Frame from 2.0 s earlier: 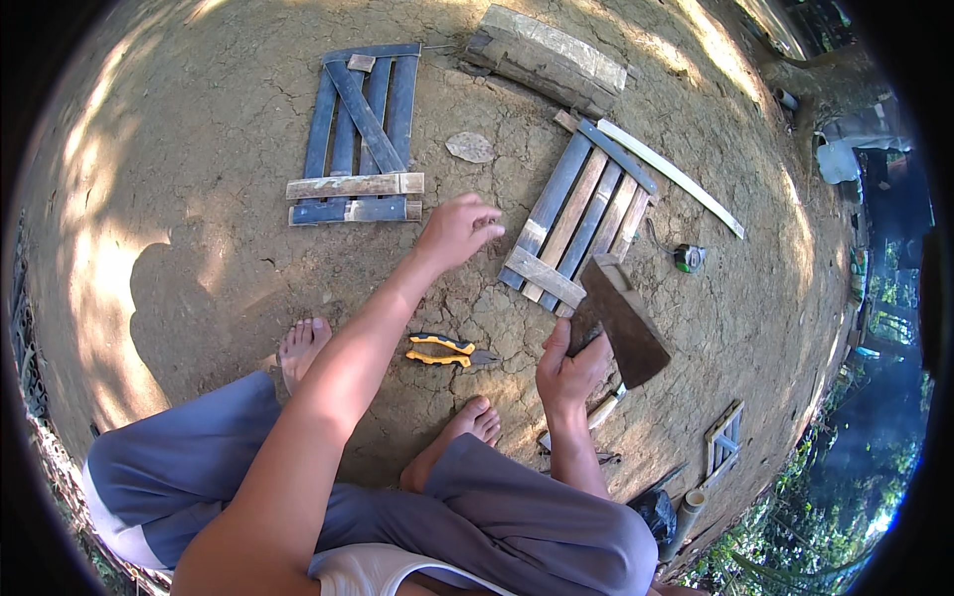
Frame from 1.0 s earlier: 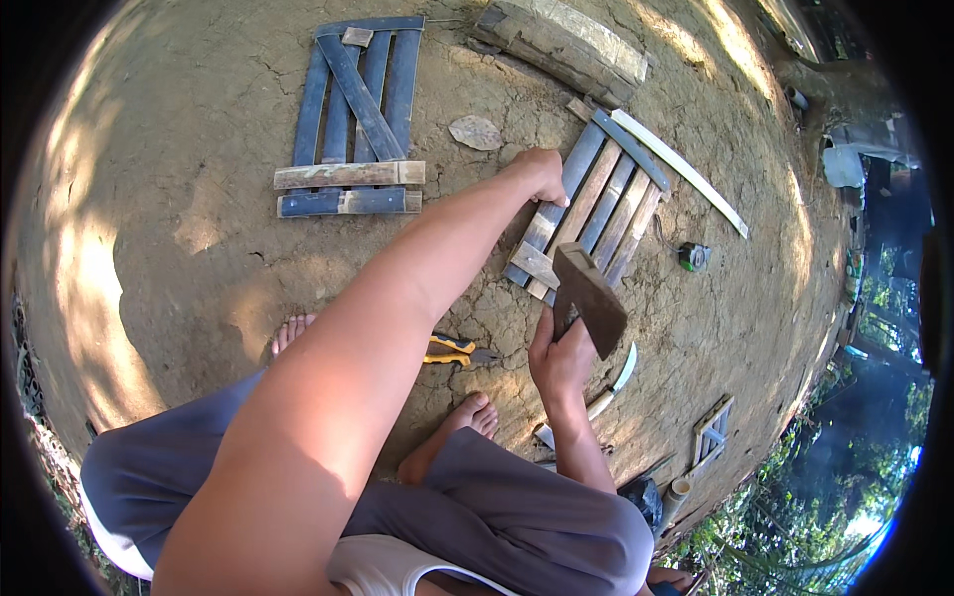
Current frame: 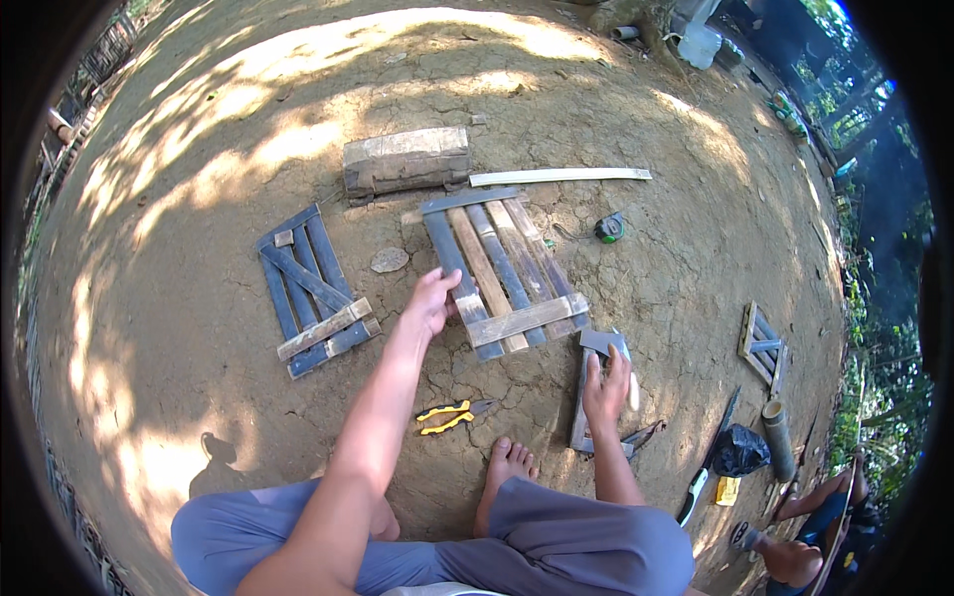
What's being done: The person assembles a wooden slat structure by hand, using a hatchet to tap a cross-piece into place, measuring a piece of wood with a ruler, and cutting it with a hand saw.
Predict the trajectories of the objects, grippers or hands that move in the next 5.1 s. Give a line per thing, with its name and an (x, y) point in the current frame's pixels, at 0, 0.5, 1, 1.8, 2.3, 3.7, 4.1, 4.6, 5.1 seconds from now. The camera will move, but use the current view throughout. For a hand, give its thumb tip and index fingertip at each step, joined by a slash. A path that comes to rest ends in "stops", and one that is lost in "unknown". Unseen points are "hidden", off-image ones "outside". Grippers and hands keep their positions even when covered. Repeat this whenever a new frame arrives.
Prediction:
five-slat wooden panel: (499, 271) (548, 171) (426, 103) (378, 29) (339, 35) (549, 230) (556, 252) (555, 250) (526, 159)
hatchet: (589, 380) (590, 377) (590, 377) (590, 377) (590, 377) (590, 377) (614, 337) (630, 291) (581, 364)
left hand: (460, 270)/(465, 270) (537, 242)/(541, 243) outside/(367, 15) (260, 14)/(317, 11) (229, 34)/(284, 27) (544, 218)/(507, 206) (545, 247)/(521, 229) (549, 244)/(522, 228) (455, 123)/(460, 149)
right hand: (591, 358)/(612, 346) (625, 117)/(617, 104) (658, 49)/(580, 52) (524, 55)/(484, 76) (566, 36)/(499, 34) (576, 355)/(608, 337) (591, 358)/(605, 342) (618, 313)/(640, 289) (560, 382)/(571, 366)

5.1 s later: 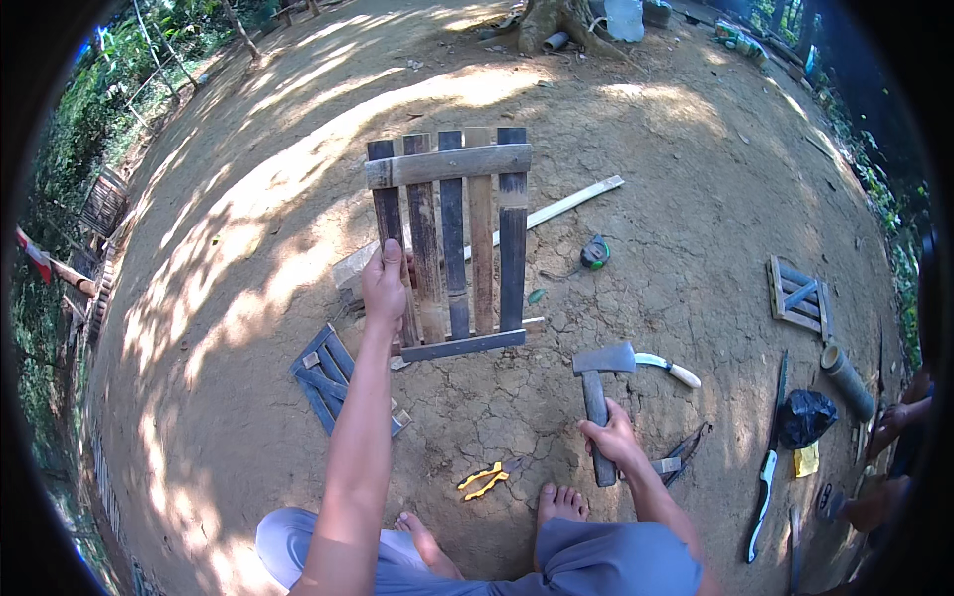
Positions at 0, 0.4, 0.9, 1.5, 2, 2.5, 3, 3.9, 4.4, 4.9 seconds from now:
five-slat wooden panel: (452, 250) (412, 259) (453, 305) (472, 300) (473, 312) (464, 313) (471, 312) (478, 332) (465, 362) (465, 362)
hatchet: (596, 399) (589, 410) (584, 419) stops
left hand: (390, 239)/(409, 254) (346, 274)/(374, 279) (387, 292)/(414, 301) (404, 304)/(431, 308) (415, 246)/(418, 264) (410, 265)/(412, 286) (416, 270)/(419, 291) (405, 349)/(403, 349) (427, 438)/(427, 444) (418, 427)/(415, 436)
right hand: (579, 423)/(590, 403) (576, 429)/(586, 420) (582, 375)/(598, 363) (549, 321)/(563, 290) (563, 248)/(559, 228) (478, 279)/(494, 268) (542, 177)/(497, 191) (515, 294)/(515, 310) (554, 252)/(549, 229) outside

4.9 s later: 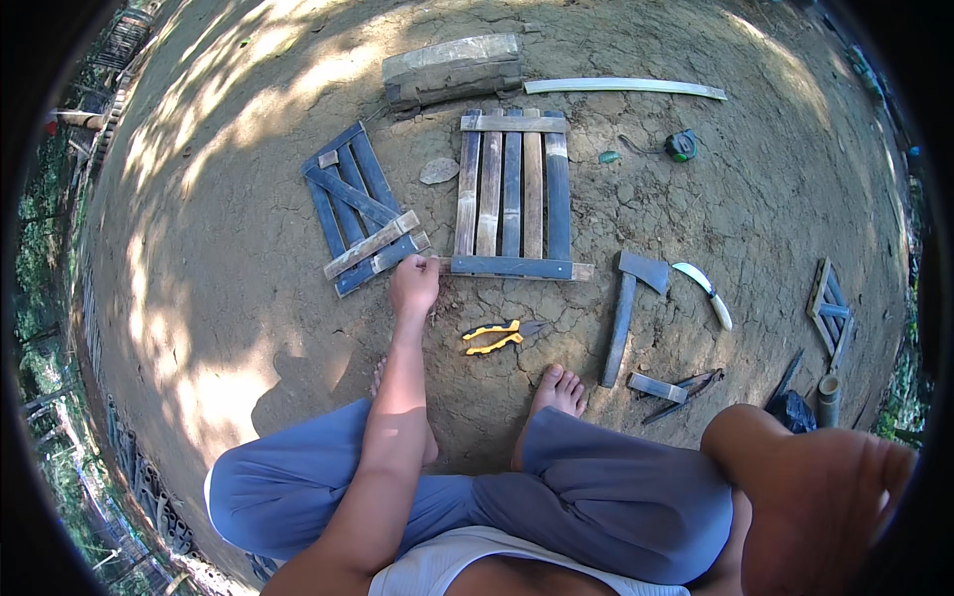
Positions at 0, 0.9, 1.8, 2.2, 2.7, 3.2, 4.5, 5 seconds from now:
long bamboo strip: (626, 85) (613, 85) (573, 193) (610, 257) (562, 245) (571, 242) (563, 249) (565, 242)
left hand: (433, 258)/(426, 267) (563, 94)/(557, 89) (382, 125)/(387, 120) (416, 264)/(423, 267) (433, 246)/(436, 251) (426, 249)/(429, 251) (441, 247)/(441, 248) (434, 243)/(438, 244)

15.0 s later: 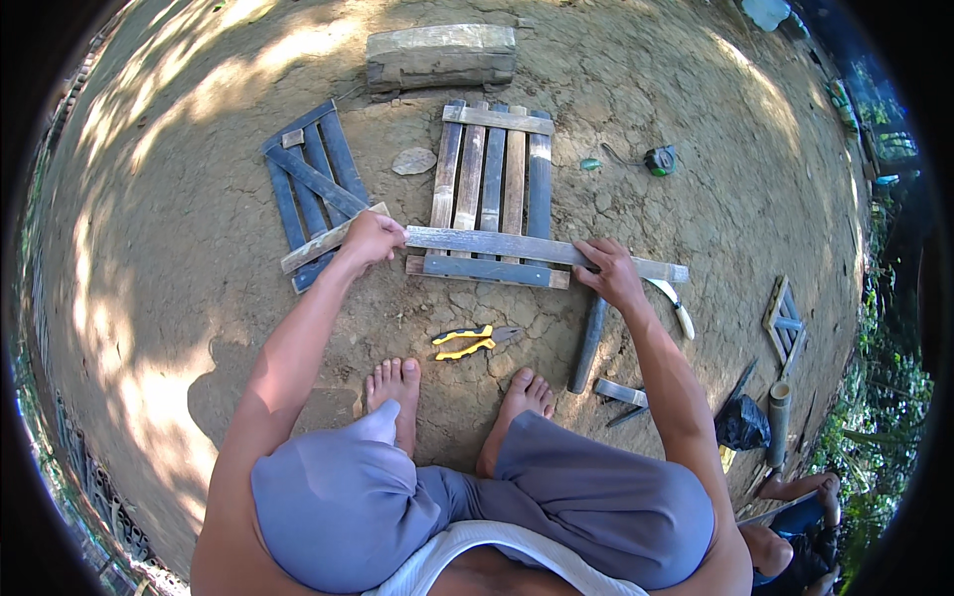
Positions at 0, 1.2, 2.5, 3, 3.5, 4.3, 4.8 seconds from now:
left hand: (405, 236)/(404, 239) (420, 236)/(419, 237) (410, 239)/(410, 240) (405, 234)/(405, 237) (386, 230)/(387, 233) stops

